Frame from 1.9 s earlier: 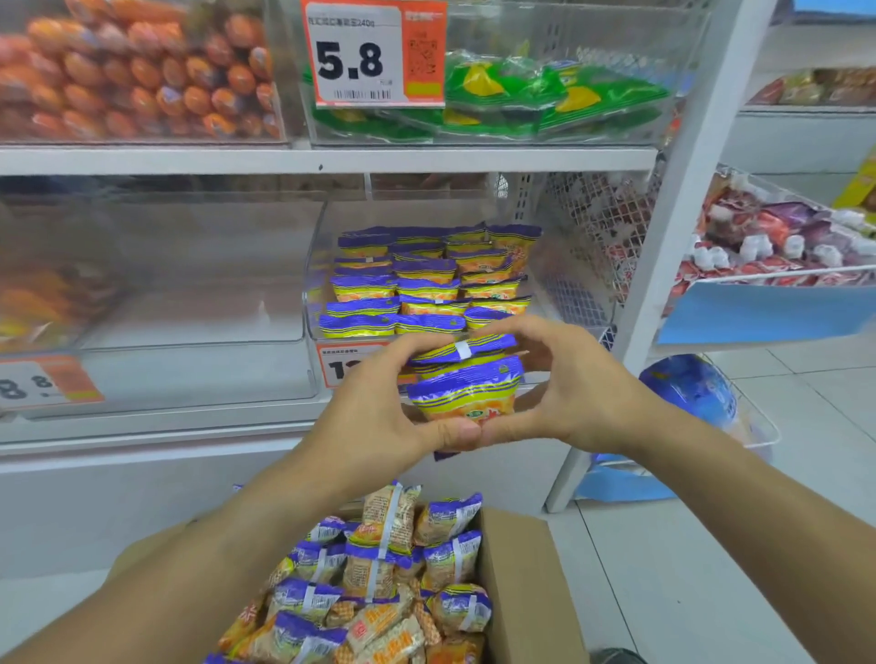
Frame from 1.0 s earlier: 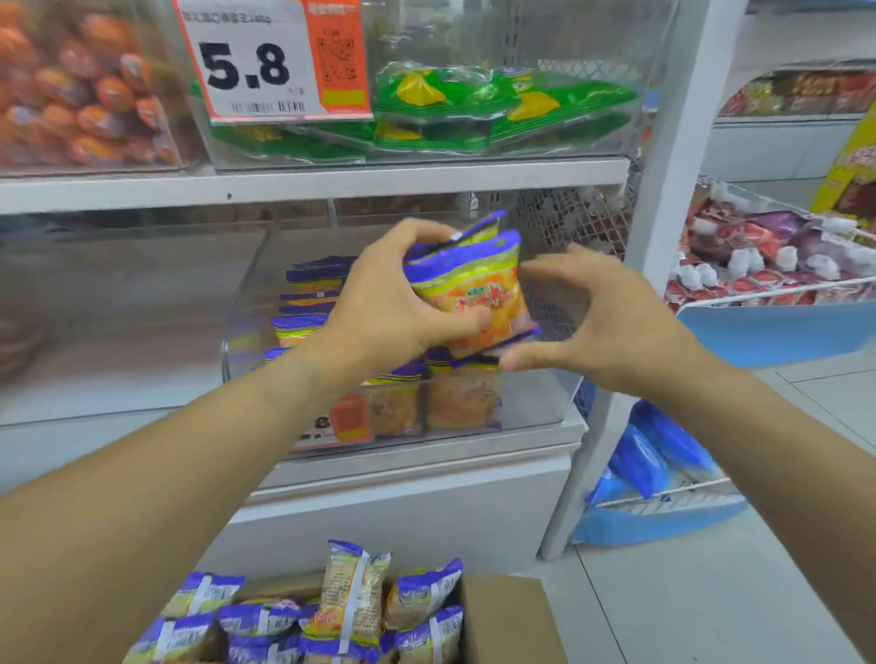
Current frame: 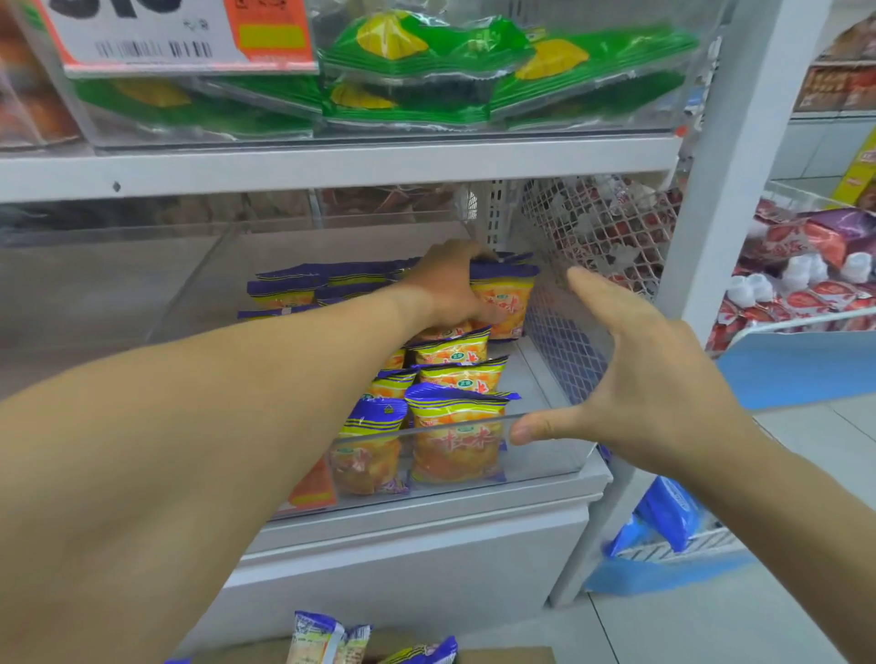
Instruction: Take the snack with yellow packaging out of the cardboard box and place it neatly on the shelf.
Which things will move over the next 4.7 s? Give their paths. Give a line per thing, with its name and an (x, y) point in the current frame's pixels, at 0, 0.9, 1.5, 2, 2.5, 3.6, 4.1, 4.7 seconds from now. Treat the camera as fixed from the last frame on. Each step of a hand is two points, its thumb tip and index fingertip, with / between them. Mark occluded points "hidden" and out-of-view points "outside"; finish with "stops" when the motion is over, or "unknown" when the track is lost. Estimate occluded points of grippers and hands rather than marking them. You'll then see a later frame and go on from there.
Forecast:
yellow snack packet with blue edges: hidden hidden hidden hidden hidden outside outside (49, 605)
yellow snack packet with blue edges: hidden hidden hidden hidden hidden outside outside (121, 630)
left hand: (501, 316)/(491, 258) (499, 326)/(472, 265) (453, 275)/(457, 276) outside outside outside outside (78, 634)/(104, 543)
right hand: (512, 453)/(557, 265) (510, 449)/(547, 273) (507, 439)/(559, 292) outside outside outside outside (117, 546)/(182, 506)

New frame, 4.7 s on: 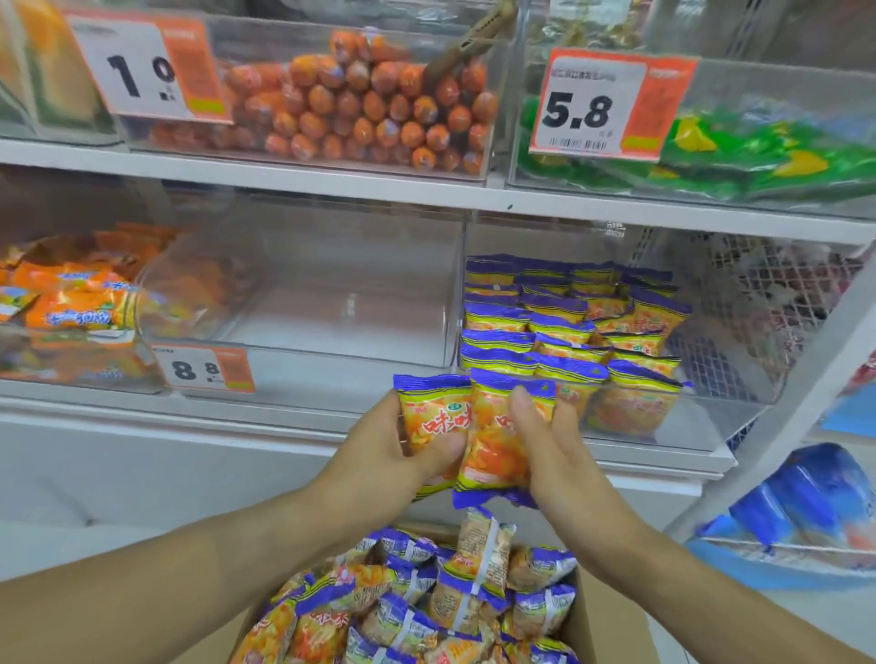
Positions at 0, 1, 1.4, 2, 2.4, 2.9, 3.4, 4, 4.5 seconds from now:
yellow snack packet with blue edges: (434, 424) (449, 391) (514, 420) (683, 326) (681, 265) (668, 304) hidden hidden hidden
yellow snack packet with blue edges: (502, 438) (499, 449) (550, 471) (704, 396) (713, 297) (676, 337) (683, 348) stops
left hand: (462, 439)/(449, 402) (519, 434)/(487, 390) (560, 496)/(533, 425) (702, 421)/(699, 358) (728, 313)/(674, 273) (683, 361)/(659, 299) (688, 373)/(676, 295) (658, 440)/(665, 447) (390, 650)/(385, 642)
right hand: (508, 397)/(508, 390) (505, 469)/(493, 397) (546, 501)/(544, 414) (756, 400)/(748, 362) (696, 392)/(768, 335) (694, 393)/(766, 339) (694, 391)/(764, 337) (639, 409)/(644, 401) outside

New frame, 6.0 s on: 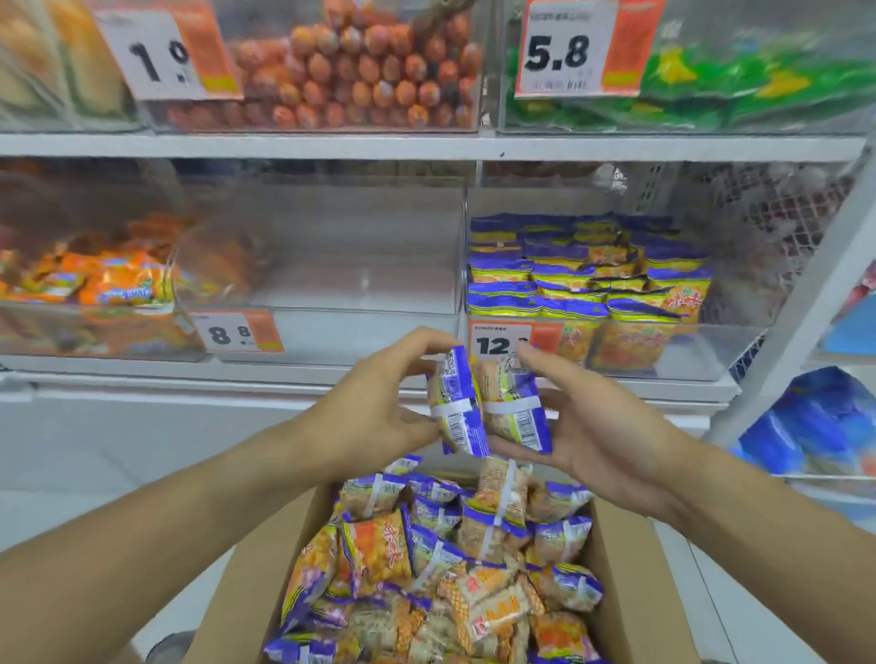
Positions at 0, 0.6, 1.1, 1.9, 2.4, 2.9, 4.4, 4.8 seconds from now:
yellow snack packet with blue edges: (458, 401) (439, 346) (448, 338) (505, 338) (551, 383) (619, 259) (709, 286) (699, 291)
yellow snack packet with blue edges: (515, 404) (508, 358) (505, 361) (528, 389) (565, 434) (652, 309) (701, 318) (693, 331)
left hand: (448, 424)/(468, 357) (440, 324)/(429, 316) (438, 362)/(469, 353) (531, 369)/(509, 346) (583, 486)/(571, 376) (658, 333)/(615, 276) (705, 305)/(683, 281) (691, 317)/(672, 290)
right hand: (515, 351)/(487, 371) (531, 372)/(518, 337) (511, 385)/(487, 340) (518, 446)/(493, 370) (570, 477)/(544, 390) (632, 378)/(664, 296) (728, 319)/(766, 268) (726, 323)/(769, 270)

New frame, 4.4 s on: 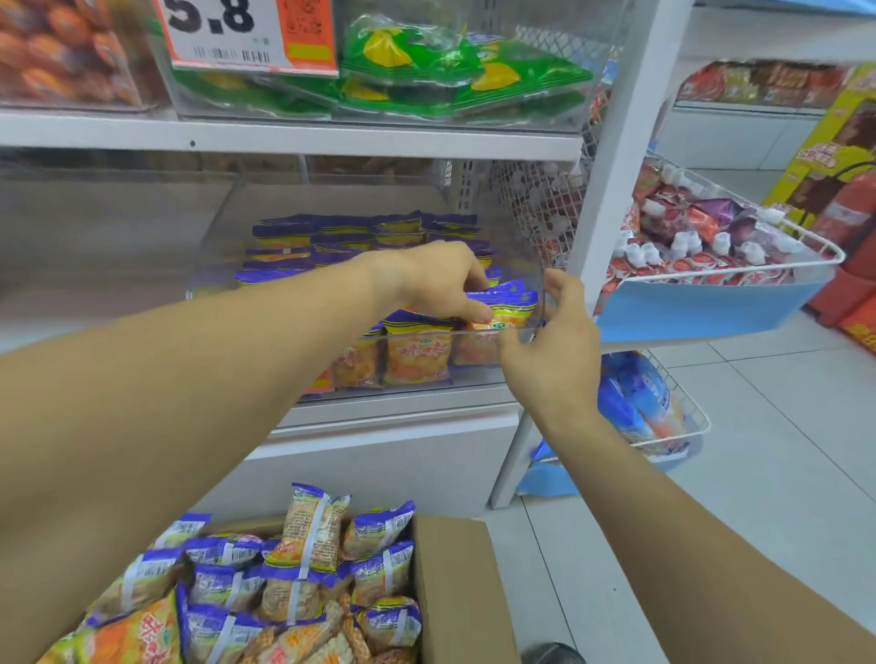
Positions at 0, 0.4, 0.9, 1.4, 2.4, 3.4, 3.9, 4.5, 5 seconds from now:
yellow snack packet with blue edges: (501, 290) (496, 295) (484, 295) stops
yellow snack packet with blue edges: hidden hidden hidden outside outside (66, 429) (153, 372) (83, 365) (74, 321)
yellow snack packet with blue edges: hidden hidden hidden outside outside (206, 426) (219, 390) (153, 403) (154, 347)
left hand: (494, 312)/(481, 285) (488, 324)/(476, 295) (351, 436)/(364, 435) outside outside (102, 393)/(83, 342) (205, 382)/(210, 357) (162, 362)/(203, 354) (116, 311)/(156, 299)
right hand: (511, 326)/(539, 271) (509, 331)/(542, 273) (456, 361)/(449, 340) outside outside (225, 441)/(235, 403) (241, 407)/(251, 370) (133, 418)/(172, 371) (161, 375)/(172, 331)

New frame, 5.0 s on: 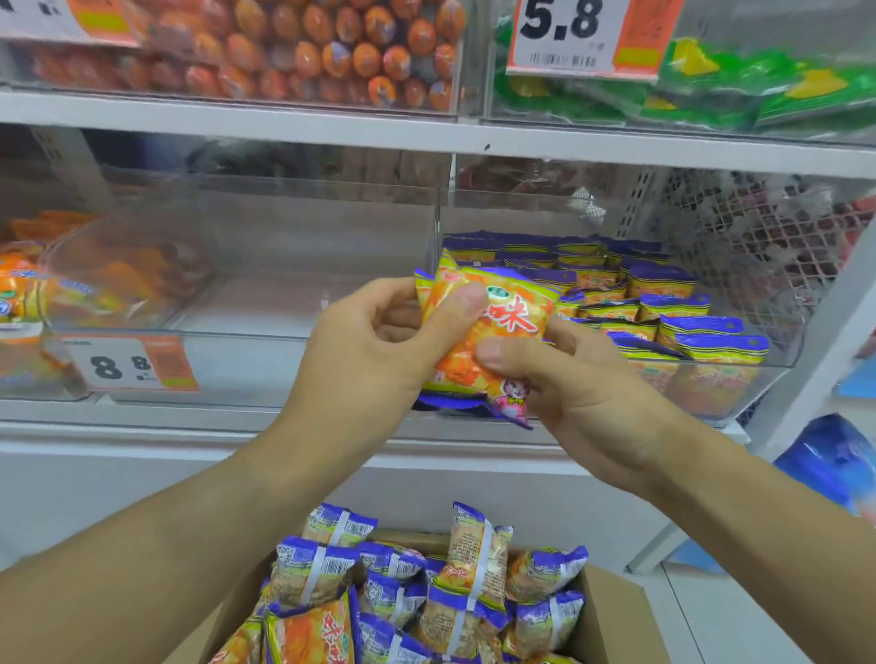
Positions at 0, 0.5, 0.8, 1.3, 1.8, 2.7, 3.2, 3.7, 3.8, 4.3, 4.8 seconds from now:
yellow snack packet with blue edges: (482, 335) (521, 226) (485, 216) (474, 208) (468, 221) (468, 212) stops
yellow snack packet with blue edges: (237, 660) (237, 660) (237, 660) (237, 660) (237, 660) (237, 660) (274, 635) outside outside (212, 610) (286, 443)
yellow snack packet with blue edges: (312, 638) (312, 638) (312, 638) (312, 638) (312, 638) (312, 638) (325, 642) outside outside (365, 556) (410, 422)
left hand: (477, 296)/(467, 291) (495, 366)/(432, 252) (493, 363)/(437, 253) (486, 355)/(429, 246) (487, 353)/(428, 243) (387, 378)/(406, 366) outside outside outside outside/(219, 647) (284, 452)/(300, 427)
right hand: (473, 365)/(459, 324) (498, 239)/(511, 233) (478, 233)/(484, 222) (475, 225)/(473, 214) (482, 204)/(481, 219) (440, 417)/(434, 408) (347, 643)/(374, 618) outside/(332, 658) outside/(330, 662) (345, 585)/(369, 555) (381, 358)/(422, 402)

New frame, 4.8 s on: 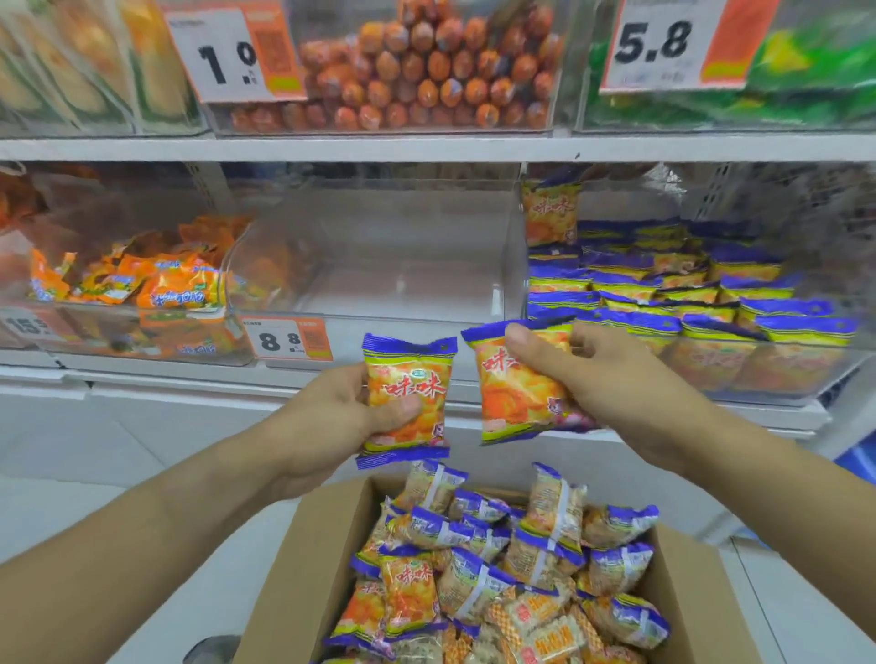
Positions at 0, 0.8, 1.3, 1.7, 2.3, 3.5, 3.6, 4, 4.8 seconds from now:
yellow snack packet with blue edges: (407, 400) (489, 290) (534, 347) (594, 224) hidden hidden hidden hidden hidden
yellow snack packet with blue edges: (526, 381) (523, 333) (531, 310) (604, 302) (567, 233) (557, 233) (557, 230) (565, 228) (565, 228)
yellow snack packet with blue edges: (474, 589) (474, 589) (474, 589) (474, 589) (474, 589) (474, 589) (474, 589) (474, 589) (474, 567)
left hand: (418, 403)/(422, 386) (528, 309)/(505, 308) (533, 295)/(527, 292) (600, 289)/(574, 259) (569, 336)/(537, 250) (566, 340)/(535, 261) (565, 338)/(534, 259) (542, 318)/(551, 277) (406, 625)/(381, 596)
right hand: (505, 331)/(529, 368) (557, 301)/(536, 314) (561, 299)/(529, 306) (603, 310)/(579, 293) (562, 238)/(561, 233) (561, 232)/(583, 215) (566, 225)/(592, 218) (601, 280)/(595, 270) (464, 596)/(489, 539)

